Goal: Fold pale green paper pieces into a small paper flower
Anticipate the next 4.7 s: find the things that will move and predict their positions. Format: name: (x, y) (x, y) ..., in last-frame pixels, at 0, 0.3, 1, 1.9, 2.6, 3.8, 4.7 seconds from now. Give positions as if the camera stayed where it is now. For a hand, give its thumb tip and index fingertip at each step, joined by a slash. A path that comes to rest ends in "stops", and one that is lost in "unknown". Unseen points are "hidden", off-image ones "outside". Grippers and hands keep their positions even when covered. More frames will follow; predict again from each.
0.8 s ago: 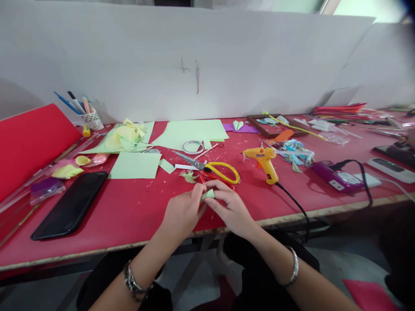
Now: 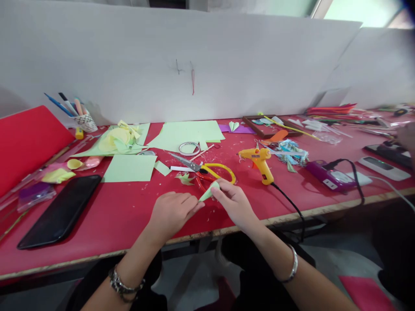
rolled pale green paper cone: (209, 191) (207, 192) (207, 194) (192, 204) (196, 201) (198, 205) (203, 194)
left hand: (202, 203)/(189, 210) (199, 204)/(187, 209) (200, 205)/(190, 220) (193, 204)/(198, 203) (198, 203)/(202, 200) (194, 205)/(197, 206) (193, 200)/(194, 195)
right hand: (212, 188)/(212, 198) (213, 185)/(214, 198) (210, 191)/(210, 198) (207, 204)/(204, 187) (206, 207)/(197, 206) (200, 210)/(199, 211) (204, 197)/(200, 200)

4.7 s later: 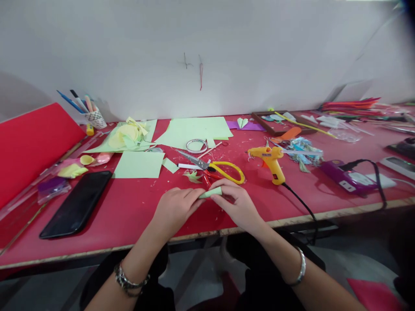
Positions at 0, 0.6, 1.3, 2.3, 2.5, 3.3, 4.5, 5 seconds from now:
rolled pale green paper cone: (212, 193) (216, 195) (213, 198) (177, 182) (177, 188) (167, 188) (172, 184) (180, 194)
folded pale green paper petal piece: (193, 176) (193, 176) (193, 176) (193, 176) (193, 176) hidden (195, 188) (195, 191)
left hand: (202, 198)/(202, 193) (205, 200)/(201, 198) (207, 211)/(210, 198) (172, 197)/(173, 175) (175, 193)/(175, 175) (166, 189)/(168, 188) (180, 187)/(179, 178) (194, 194)/(193, 187)
right hand: (213, 196)/(209, 198) (211, 198)/(209, 202) (210, 202)/(215, 211) (220, 197)/(214, 199) (219, 197)/(212, 199) (189, 182)/(185, 173) (198, 193)/(193, 175) (202, 199)/(191, 189)

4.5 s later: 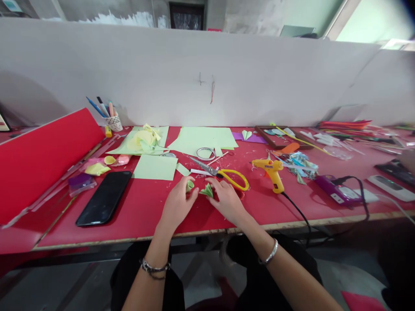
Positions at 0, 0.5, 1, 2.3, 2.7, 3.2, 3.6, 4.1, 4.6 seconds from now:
rolled pale green paper cone: (189, 186) (196, 195) (195, 195) (196, 198) (196, 198) (198, 200) (195, 199) (194, 198) (196, 196)
folded pale green paper petal piece: (207, 191) (210, 193) (210, 191) (211, 194) (211, 194) (213, 195) (215, 193) stops
left hand: (197, 189)/(195, 181) (208, 195)/(206, 189) (206, 198)/(207, 187) (210, 199)/(209, 194) (210, 196)/(204, 185) (215, 201)/(208, 185) (209, 197)/(207, 192) (208, 195)/(206, 194) (211, 194)/(210, 190)
right hand: (210, 196)/(206, 180) (215, 201)/(206, 191) (212, 198)/(215, 186) (213, 202)/(213, 189) (214, 200)/(215, 184) (213, 202)/(214, 189) stops

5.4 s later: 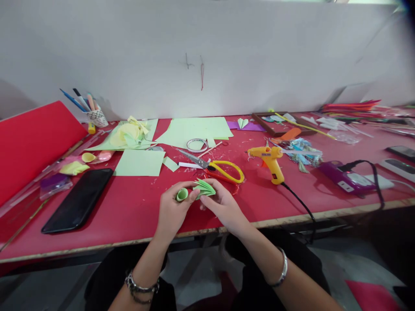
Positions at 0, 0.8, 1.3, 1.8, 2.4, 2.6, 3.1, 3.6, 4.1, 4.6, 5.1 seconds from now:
rolled pale green paper cone: (182, 194) (183, 196) (183, 196) (186, 203) (182, 201) (180, 200) (176, 196) (173, 195) (168, 194) (176, 201) (177, 202)
folded pale green paper petal piece: (205, 188) (205, 187) (206, 187) (206, 187) (203, 191) (201, 188) (199, 190) (194, 185) (190, 185) (199, 187) (200, 188)
left hand: (198, 190)/(196, 186) (200, 191)/(200, 187) (200, 190)/(199, 187) (199, 195)/(199, 187) (193, 192)/(194, 190) (190, 191)/(192, 189) (189, 188)/(190, 188) (183, 187)/(183, 185) (177, 184)/(177, 183) (188, 191)/(188, 190) (189, 192)/(190, 191)
right hand: (200, 196)/(201, 186) (203, 191)/(202, 191) (207, 186)/(204, 189) (206, 187)/(203, 189) (212, 184)/(209, 186) (212, 186)/(209, 178) (205, 193)/(207, 185) (201, 196)/(202, 190) (200, 196)/(200, 200) (201, 197)/(208, 176) (202, 197)/(201, 179)

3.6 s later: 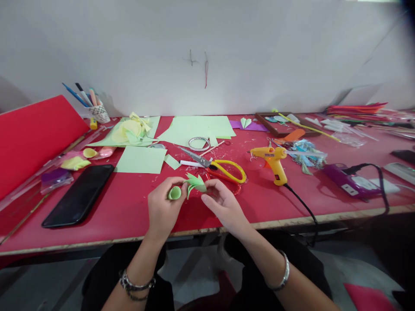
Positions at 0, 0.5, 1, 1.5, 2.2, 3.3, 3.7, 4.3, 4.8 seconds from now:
rolled pale green paper cone: (174, 193) (170, 192) (177, 200) (178, 200) (177, 199) (191, 192) (190, 195) (187, 194) (186, 192)
folded pale green paper petal piece: (196, 184) (192, 183) (201, 186) (202, 187) (201, 189) (206, 189) stops
left hand: (185, 185)/(185, 183) (179, 183)/(179, 181) (190, 189)/(190, 188) (190, 191)/(191, 190) (191, 191)/(192, 192) (196, 197)/(200, 186) (202, 197)/(203, 188) (203, 194)/(201, 189) (199, 195)/(199, 187)
right hand: (203, 195)/(203, 189) (202, 195)/(202, 199) (203, 196)/(211, 175) (204, 195)/(203, 178) (202, 197)/(201, 187) (208, 191)/(204, 186) (207, 193)/(206, 183) (209, 195)/(198, 189) (206, 193)/(200, 181)

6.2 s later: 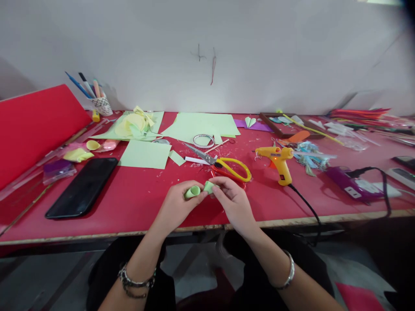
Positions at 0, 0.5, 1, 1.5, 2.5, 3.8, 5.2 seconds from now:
rolled pale green paper cone: (193, 192) (192, 193) (193, 192) (197, 193) (198, 191) (196, 198) (200, 203)
folded pale green paper petal piece: (209, 187) (206, 187) (208, 188) (207, 190) (207, 190) (202, 194) (204, 196)
left hand: (207, 191)/(206, 195) (204, 192)/(202, 193) (209, 191)/(204, 190) (206, 195)/(206, 196) (202, 196)/(201, 198) (208, 198)/(211, 200) (210, 208)/(210, 207)
right hand: (213, 186)/(210, 181) (209, 189)/(202, 185) (211, 190)/(210, 186) (211, 191)/(209, 186) (211, 192)/(210, 190) (210, 192)/(200, 194) (211, 188)/(202, 188)

